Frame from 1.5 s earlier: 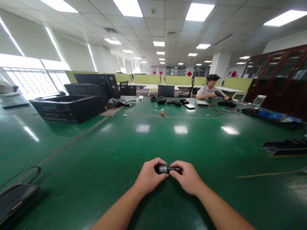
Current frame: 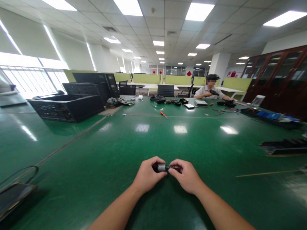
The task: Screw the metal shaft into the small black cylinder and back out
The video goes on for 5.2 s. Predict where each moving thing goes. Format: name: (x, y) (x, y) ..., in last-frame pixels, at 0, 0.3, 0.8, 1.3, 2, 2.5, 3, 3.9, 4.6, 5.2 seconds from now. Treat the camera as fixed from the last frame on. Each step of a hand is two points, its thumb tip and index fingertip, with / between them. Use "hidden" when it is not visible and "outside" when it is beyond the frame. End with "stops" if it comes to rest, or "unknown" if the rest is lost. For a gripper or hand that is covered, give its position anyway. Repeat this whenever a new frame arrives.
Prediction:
silver cylinder with metal shaft: (162, 167) (161, 167) (161, 167) (161, 166) (160, 165) (159, 164) (159, 164) (158, 163) (158, 163) (131, 154)
small black coiled sleeve: (174, 167) (174, 166) (174, 166) (173, 166) (173, 165) (174, 163) (175, 164) (177, 162) (178, 157) (192, 151)
left hand: (165, 173)/(165, 166) (164, 173)/(165, 166) (164, 172)/(165, 165) (164, 172)/(165, 164) (164, 171)/(164, 163) (163, 170)/(163, 162) (162, 169)/(163, 162) (163, 167)/(162, 160) (163, 167)/(161, 159) (137, 158)/(135, 153)
right hand: (170, 170)/(169, 169) (170, 170)/(169, 168) (171, 168)/(169, 168) (171, 169)/(169, 168) (171, 167)/(170, 167) (172, 167)/(170, 165) (172, 167)/(170, 165) (173, 164)/(172, 163) (176, 157)/(176, 158) (194, 146)/(192, 156)

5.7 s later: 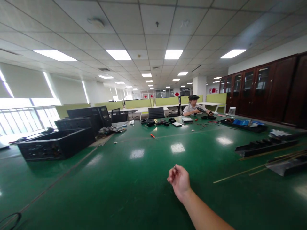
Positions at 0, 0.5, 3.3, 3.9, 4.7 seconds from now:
small black coiled sleeve: (175, 168) (155, 187) outside outside outside
right hand: (176, 165)/(175, 172) (157, 183)/(153, 191) (163, 182)/(157, 185) (164, 182)/(158, 184) (163, 187)/(160, 186)

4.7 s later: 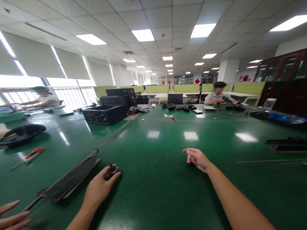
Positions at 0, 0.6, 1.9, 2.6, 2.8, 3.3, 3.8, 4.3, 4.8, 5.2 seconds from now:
silver cylinder with metal shaft: (114, 169) (148, 150) (172, 160) (172, 160) (171, 160) (171, 159) (171, 158) (170, 158) stops
small black coiled sleeve: (110, 165) (149, 146) (181, 160) (180, 160) (181, 160) (181, 159) (182, 159) (183, 158) stops
left hand: (120, 173)/(116, 166) (151, 154)/(151, 147) (173, 164)/(175, 157) (173, 164)/(175, 157) (173, 164)/(175, 157) (172, 164)/(175, 156) (172, 163)/(175, 156) (172, 162)/(174, 156) (169, 161)/(172, 154) (169, 161)/(171, 154)
right hand: (186, 151)/(182, 151) (186, 156)/(182, 153) (177, 162)/(176, 162) (177, 162)/(176, 162) (177, 162)/(176, 162) (178, 161)/(177, 162) (178, 161)/(177, 162) (180, 160)/(179, 161) stops

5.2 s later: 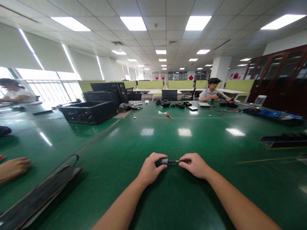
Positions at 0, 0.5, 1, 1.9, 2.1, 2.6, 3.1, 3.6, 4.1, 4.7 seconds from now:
silver cylinder with metal shaft: (165, 161) (163, 159) (156, 151) (99, 175) (90, 181) (90, 185) stops
small black coiled sleeve: (183, 161) (183, 161) (184, 158) (193, 148) (194, 147) (188, 157) (179, 157) (84, 170) (88, 175) (84, 179)
left hand: (165, 166)/(168, 158) (164, 163)/(165, 155) (159, 155)/(158, 147) (105, 177)/(103, 166) (97, 184)/(92, 172) (169, 169)/(169, 155) (181, 161)/(181, 153) (83, 172)/(83, 167) (93, 170)/(91, 167) (93, 182)/(93, 178)
right hand: (180, 164)/(178, 164) (181, 164)/(179, 164) (183, 160)/(182, 160) (193, 146)/(196, 158) (194, 145)/(195, 154) (190, 158)/(184, 160) (194, 156)/(186, 160) (197, 151)/(189, 151) stops

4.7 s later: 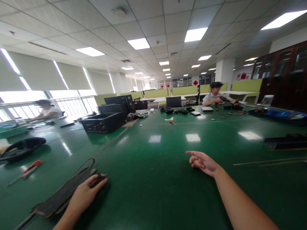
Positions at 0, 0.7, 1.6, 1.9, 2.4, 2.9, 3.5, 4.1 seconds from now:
silver cylinder with metal shaft: (102, 181) hidden (142, 158) (168, 162) (170, 168) (169, 167) (167, 166) (167, 167)
small black coiled sleeve: (100, 177) hidden (144, 154) (174, 161) (178, 166) (179, 166) (182, 164) (184, 164)
right hand: (193, 153)/(187, 153) (192, 153)/(187, 154) (183, 157)/(183, 151) (177, 166)/(178, 150) (174, 168)/(173, 167) (176, 168)/(175, 167) (179, 166)/(178, 166) (180, 167)/(179, 167)

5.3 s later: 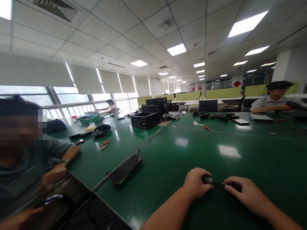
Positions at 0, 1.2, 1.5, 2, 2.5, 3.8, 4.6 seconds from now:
silver cylinder with metal shaft: (208, 181) (202, 170) (175, 160) (153, 166) (153, 168) (153, 168) (151, 165)
small black coiled sleeve: (232, 185) (236, 176) (244, 169) (245, 165) hidden (150, 161) (149, 161)
left hand: (214, 189)/(212, 177) (206, 175)/(204, 167) (179, 164)/(177, 159) (155, 166)/(149, 153) (239, 185)/(247, 183) (153, 161)/(150, 159) (155, 168)/(151, 161)
right hand: (226, 186)/(223, 186) (232, 177)/(230, 177) (243, 168)/(240, 171) (245, 165)/(240, 167) (236, 182)/(236, 185) (242, 179)/(235, 172) (243, 176)/(236, 170)

